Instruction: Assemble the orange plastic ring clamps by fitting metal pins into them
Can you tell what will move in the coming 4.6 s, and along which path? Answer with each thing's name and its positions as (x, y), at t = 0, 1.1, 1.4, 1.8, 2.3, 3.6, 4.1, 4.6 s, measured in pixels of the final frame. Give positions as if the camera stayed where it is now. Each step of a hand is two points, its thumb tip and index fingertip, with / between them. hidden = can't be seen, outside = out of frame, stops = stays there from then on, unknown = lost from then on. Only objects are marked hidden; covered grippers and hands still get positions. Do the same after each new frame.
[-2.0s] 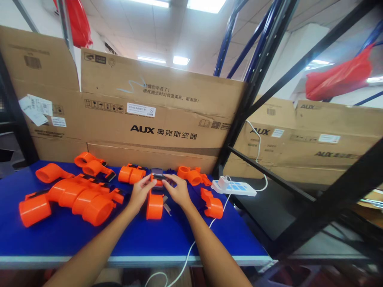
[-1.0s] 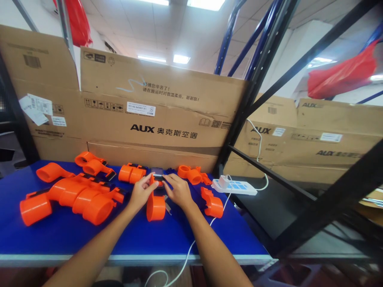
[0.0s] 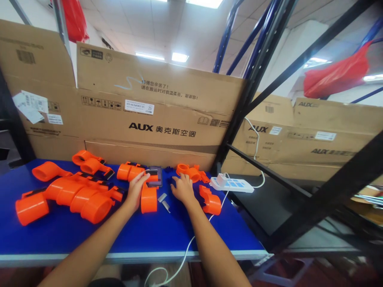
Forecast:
orange plastic ring clamp: (149, 195) (150, 196) (148, 194) (153, 197) (154, 200) (154, 200) (153, 204) (153, 205)
left hand: (150, 174)/(150, 172) (151, 175)/(151, 172) (149, 173)/(150, 169) (153, 174)/(154, 172) (157, 180)/(155, 175) (155, 179)/(154, 173) (156, 181)/(155, 171) (157, 181)/(157, 175)
right hand: (172, 185)/(173, 177) (171, 185)/(167, 178) (169, 179)/(165, 168) (171, 176)/(168, 173) (164, 177)/(168, 169) (162, 180)/(164, 184) (162, 183)/(165, 187) (163, 184)/(166, 188)

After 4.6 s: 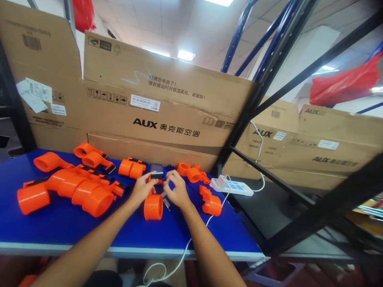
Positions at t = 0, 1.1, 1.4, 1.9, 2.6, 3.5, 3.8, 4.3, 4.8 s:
orange plastic ring clamp: (154, 202) (154, 202) (154, 203) (157, 204) (157, 205) (153, 198) (153, 200) (158, 198) (160, 189)
translucent blue plastic guard: hidden hidden hidden hidden hidden hidden (183, 175) (160, 173) (162, 172)
left hand: (159, 179)/(159, 172) (159, 180)/(160, 174) (160, 180)/(159, 173) (161, 181)/(155, 169) (162, 179)/(160, 170) (152, 169)/(156, 171) (153, 170)/(159, 174) (153, 170)/(160, 172) (150, 169)/(152, 168)
right hand: (165, 182)/(168, 186) (165, 184)/(168, 185) (166, 186)/(168, 185) (168, 176)/(166, 167) (164, 179)/(165, 170) (186, 184)/(184, 178) (187, 174)/(183, 168) (163, 178)/(162, 170) (167, 177)/(166, 168)

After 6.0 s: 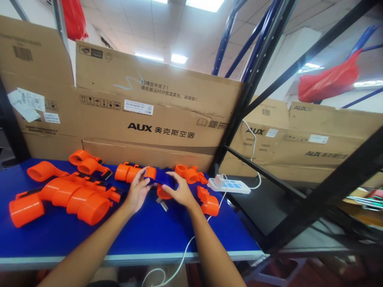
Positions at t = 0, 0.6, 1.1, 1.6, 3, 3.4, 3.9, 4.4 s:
orange plastic ring clamp: (159, 186) (154, 177) (154, 180) (159, 191) (172, 181) stops
left hand: (150, 178)/(147, 168) (152, 178)/(145, 169) (148, 176)/(149, 168) (151, 176)/(151, 180) (159, 188)/(155, 177) (157, 186)/(151, 176) (156, 187)/(150, 179) (156, 185)/(154, 176)
right hand: (163, 186)/(164, 173) (159, 190)/(162, 172) (163, 184)/(165, 170) (166, 178)/(159, 179) (176, 172)/(174, 177) (180, 171)/(178, 174) (185, 176)/(191, 169) (184, 172)/(190, 163)

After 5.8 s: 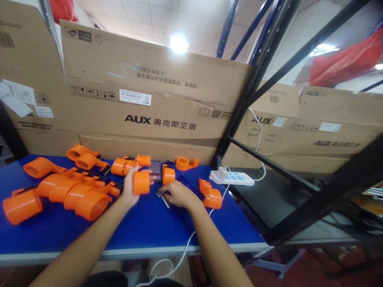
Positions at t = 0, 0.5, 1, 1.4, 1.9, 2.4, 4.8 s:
orange plastic ring clamp: (142, 178) (141, 186) (148, 194) (148, 195) (149, 195) (148, 191) (135, 184)
small metal strip: (160, 194) (154, 186) (168, 168) (167, 169) (167, 170) (165, 167) (140, 156)
left hand: (139, 166)/(143, 166) (140, 164)/(147, 169) (149, 171)/(149, 179) (151, 171)/(151, 180) (152, 172)/(153, 177) (147, 169)/(149, 180) (134, 158)/(134, 168)
right hand: (168, 194)/(158, 193) (160, 186)/(156, 185) (171, 170)/(170, 164) (169, 171)/(167, 168) (169, 172)/(166, 169) (172, 169)/(170, 166) (152, 186)/(148, 179)

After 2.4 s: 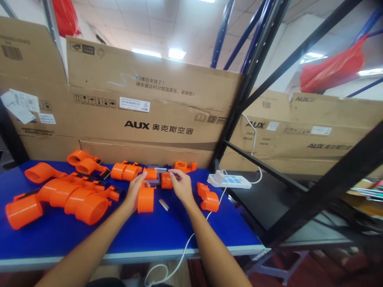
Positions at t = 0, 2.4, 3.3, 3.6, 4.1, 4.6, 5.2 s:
orange plastic ring clamp: (147, 195) (135, 187) (147, 200) stops
small metal strip: (163, 171) (139, 160) hidden hidden hidden hidden hidden
black plastic cover strip: hidden (148, 187) (152, 173) (147, 173) stops
left hand: (146, 173)/(148, 184) (133, 163)/(134, 172) (151, 175)/(153, 180) (148, 171)/(149, 176) (148, 173)/(148, 176) stops
right hand: (170, 173)/(168, 170) (151, 189)/(147, 183) (159, 182)/(154, 174) (168, 175)/(164, 167) (180, 178)/(182, 177) stops

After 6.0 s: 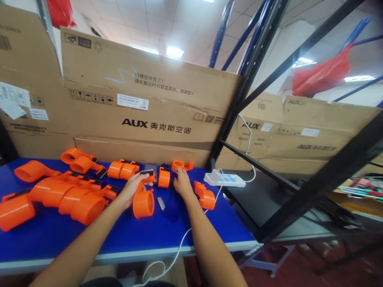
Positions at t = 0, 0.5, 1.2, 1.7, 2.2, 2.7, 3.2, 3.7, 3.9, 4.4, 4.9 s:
orange plastic ring clamp: (143, 199) (146, 199) (147, 199) (147, 201) (148, 199) (145, 203) (152, 204) (145, 203) stops
black plastic cover strip: (147, 172) (148, 172) (148, 172) (147, 173) (146, 173) (148, 173) (155, 175) hidden hidden hidden hidden
translucent blue plastic guard: hidden hidden hidden hidden hidden hidden hidden hidden (171, 206) (171, 199) (174, 188)
left hand: (149, 174)/(149, 175) (149, 175)/(150, 175) (149, 175)/(151, 177) (149, 176)/(150, 178) (150, 176)/(151, 177) (152, 178)/(153, 175) (157, 186)/(159, 174) (151, 175)/(155, 175) stops
right hand: (177, 177)/(175, 170) (162, 176)/(158, 172) (158, 179)/(157, 174) (157, 179)/(155, 176) (157, 180)/(154, 174) (161, 175)/(162, 166) (161, 175)/(161, 169) (171, 173)/(167, 169) (177, 180)/(173, 178) (177, 195)/(173, 192) (178, 187)/(174, 183)

